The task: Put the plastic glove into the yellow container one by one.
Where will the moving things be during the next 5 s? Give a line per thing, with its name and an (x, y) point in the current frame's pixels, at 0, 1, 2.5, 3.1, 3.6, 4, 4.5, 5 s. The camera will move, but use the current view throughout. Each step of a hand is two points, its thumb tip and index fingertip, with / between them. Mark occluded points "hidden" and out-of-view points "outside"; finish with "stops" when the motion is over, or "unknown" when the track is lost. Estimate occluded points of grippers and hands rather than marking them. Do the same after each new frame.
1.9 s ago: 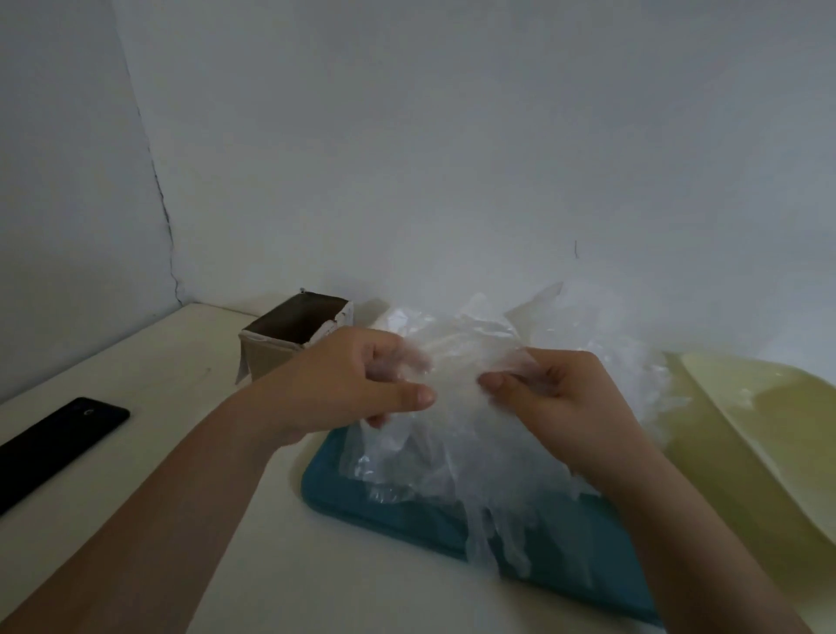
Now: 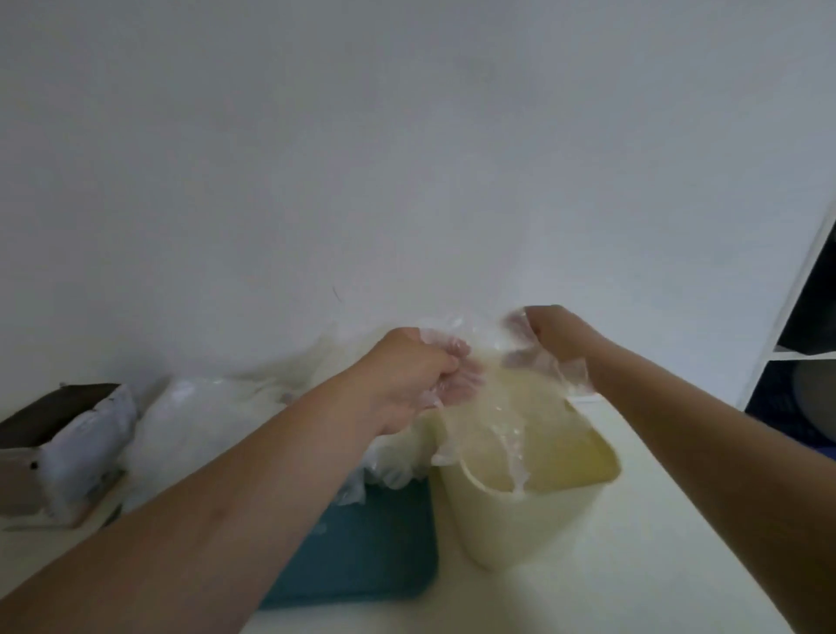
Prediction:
clear plastic glove: (496, 392) (505, 427) stops
clear plastic glove: hidden (252, 535) (239, 496) (224, 512) (192, 493) (198, 475) (208, 485) (109, 466)
left hand: (447, 377)/(465, 365) (290, 418)/(301, 400) (171, 473)/(162, 481) (177, 505)/(123, 517) (156, 482)/(148, 452) (148, 430)/(153, 423) (168, 396)/(159, 382) (126, 336)/(143, 326)
right hand: (516, 349)/(512, 339) (434, 398)/(422, 373) (279, 415)/(267, 418) (263, 441)/(263, 423) (233, 394)/(222, 433) (254, 451)/(258, 415) (227, 411)/(212, 430) (161, 374)/(134, 399)

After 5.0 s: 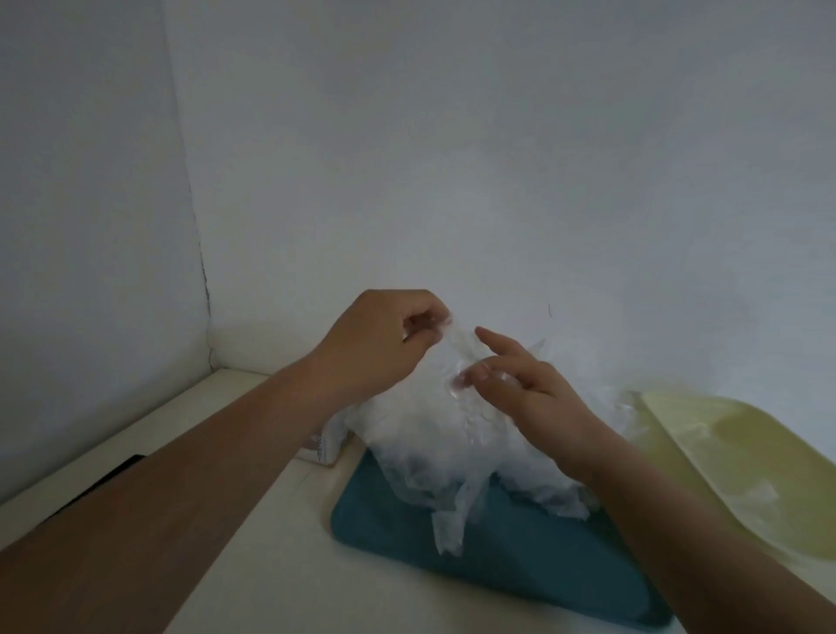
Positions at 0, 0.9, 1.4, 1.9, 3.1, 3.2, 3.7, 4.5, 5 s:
clear plastic glove: (451, 431) (503, 443) (507, 427) (600, 456) (703, 444) (744, 467) (772, 511) stops
left hand: (434, 327)/(445, 321) (428, 338)/(422, 328) (504, 368)/(501, 364) (531, 336)/(540, 356) (687, 371)/(686, 366) (710, 398)/(716, 386) (709, 381)/(678, 355) (536, 402)/(544, 394) (435, 489)/(436, 499)
right hand: (473, 364)/(451, 381) (532, 392)/(513, 407) (536, 384)/(513, 387) (646, 381)/(632, 395) (730, 430)/(700, 418) (774, 390)/(761, 366) (729, 457)/(708, 420) (619, 412)/(568, 381) (471, 466)/(470, 450)

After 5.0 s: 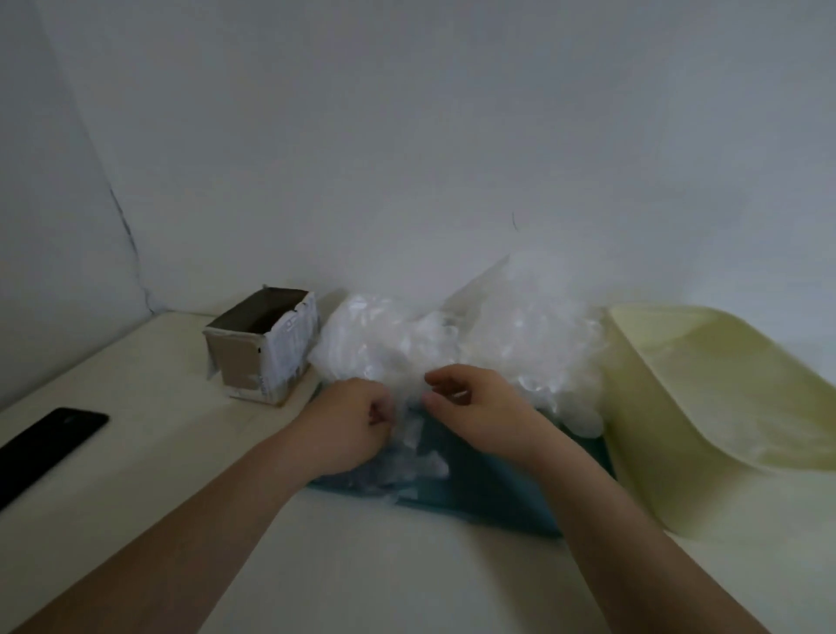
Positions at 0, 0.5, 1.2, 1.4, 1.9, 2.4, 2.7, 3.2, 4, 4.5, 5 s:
clear plastic glove: (398, 457) (432, 411) (388, 344) (367, 321) (394, 405) (473, 445) (466, 455) (440, 410) (464, 413) (458, 421) (501, 463)
clear plastic glove: hidden hidden hidden hidden hidden hidden (382, 325) (396, 298) (440, 303) (359, 302) (468, 307)
left hand: (386, 421)/(386, 431) (432, 369)/(461, 340) (382, 316)/(380, 319) (343, 287)/(351, 284) (412, 354)/(415, 349) (407, 336)/(410, 320) (412, 350)/(412, 348) (405, 300)/(416, 292) (422, 291)/(433, 311) (354, 270)/(368, 271) (480, 269)/(489, 269)
right hand: (422, 396)/(424, 379) (447, 365)/(427, 360) (467, 366)/(453, 351) (455, 377)/(446, 370) (437, 346)/(437, 328) (454, 361)/(451, 383) (447, 372)/(452, 395) (468, 342)/(456, 344) (486, 336)/(468, 344) (480, 340)/(463, 347) (502, 319)/(485, 336)

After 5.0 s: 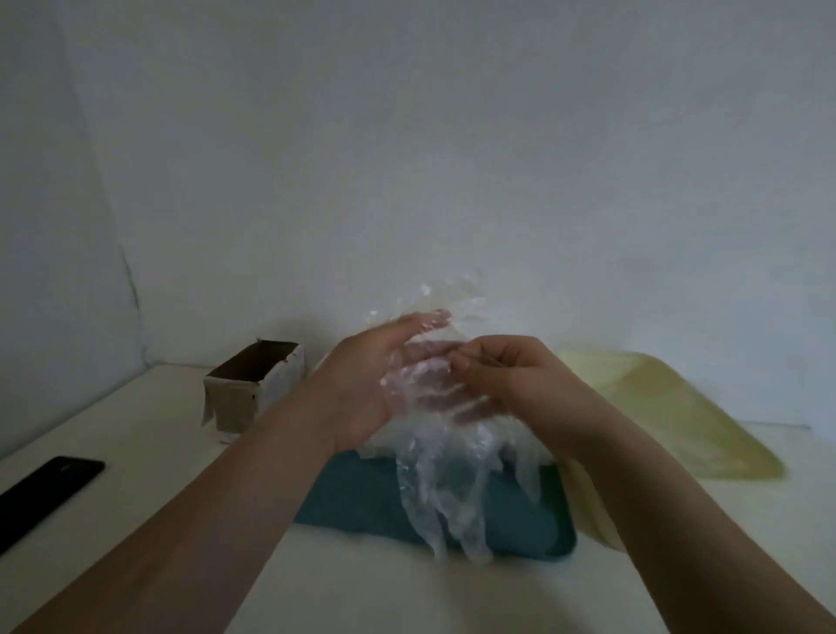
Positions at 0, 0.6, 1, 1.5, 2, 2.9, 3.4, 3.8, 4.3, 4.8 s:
clear plastic glove: (457, 477) (664, 408) (676, 448) hidden hidden hidden hidden hidden hidden hidden
clear plastic glove: (425, 353) (531, 313) (621, 379) (648, 435) (636, 404) (655, 438) stops
clear plastic glove: hidden hidden hidden hidden hidden hidden hidden hidden (385, 409) (401, 419)
left hand: (438, 324)/(449, 324) (531, 269)/(539, 269) (609, 312)/(612, 313) (615, 377)/(626, 374) (581, 322)/(592, 312) (615, 356)/(615, 355) (526, 334)/(540, 319) (470, 399)/(459, 370) (388, 398)/(374, 379) (391, 417)/(395, 418)
right hand: (457, 362)/(445, 376) (651, 321)/(648, 338) (653, 353)/(651, 346) (704, 343)/(678, 319) (696, 370)/(682, 375) (644, 412)/(632, 388) (601, 433)/(588, 402) (486, 366)/(473, 343) (394, 389)/(394, 378) (423, 427)/(420, 381)

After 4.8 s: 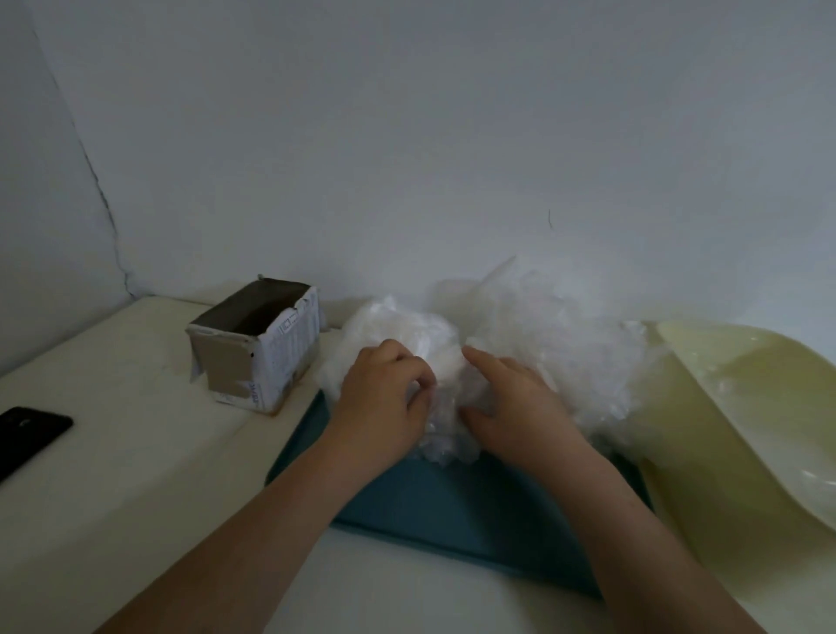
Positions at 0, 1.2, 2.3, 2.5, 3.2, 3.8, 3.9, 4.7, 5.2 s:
clear plastic glove: (438, 392) (409, 429) (413, 440) (418, 462) (444, 451) (456, 516) (477, 554) (431, 446) (418, 408)
left hand: (426, 390)/(431, 393) (461, 334)/(450, 285) (414, 336)/(412, 347) (420, 374)/(406, 382) (332, 359)/(322, 384) (323, 406)/(312, 421) (338, 428)/(305, 418) (418, 370)/(412, 327) (345, 318)/(331, 312)
right hand: (467, 407)/(465, 346) (460, 334)/(460, 331) (491, 293)/(469, 292) (457, 396)/(448, 392) (498, 347)/(488, 367) (470, 453)/(460, 464) (464, 472)/(458, 486) (456, 374)/(444, 372) (508, 342)/(502, 367)

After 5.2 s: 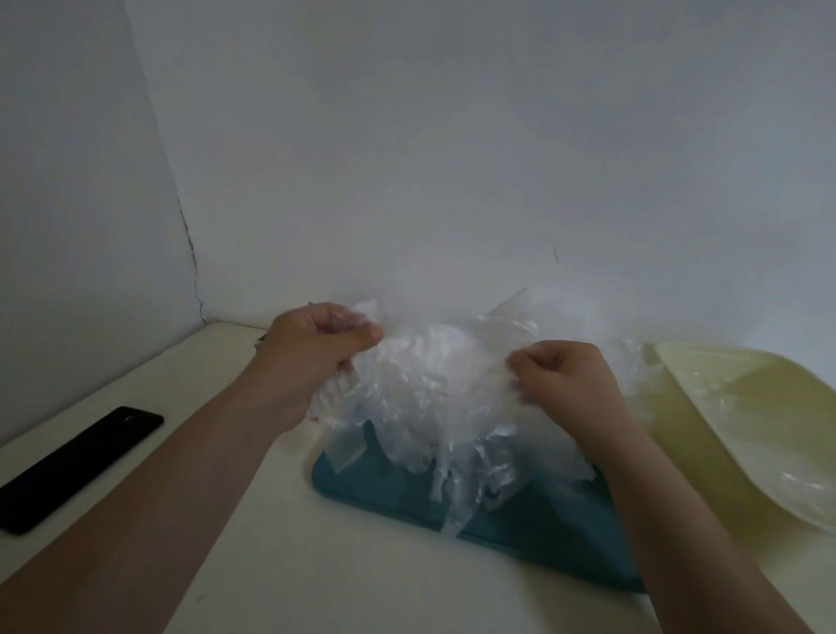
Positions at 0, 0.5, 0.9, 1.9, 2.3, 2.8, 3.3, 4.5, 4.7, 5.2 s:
clear plastic glove: (438, 405) (393, 341) (534, 405) (800, 410) (790, 470) stops
clear plastic glove: hidden hidden hidden hidden hidden (439, 481) (439, 481) (474, 440) (473, 436) (499, 482)
left hand: (381, 333)/(370, 329) (387, 302)/(397, 291) (532, 330)/(528, 313) (769, 352)/(773, 323) (728, 360)/(740, 339) (699, 316)/(719, 306) (418, 440)/(399, 402) (452, 387)/(452, 387) (440, 371)/(444, 383) (431, 399)/(439, 378)
right hand: (515, 356)/(511, 377) (507, 299)/(507, 321) (578, 289)/(572, 310) outside/(816, 348) (752, 414)/(743, 369) (718, 393)/(700, 369) (466, 411)/(464, 392) (511, 341)/(493, 360) (497, 365)/(486, 374) (474, 410)/(503, 429)

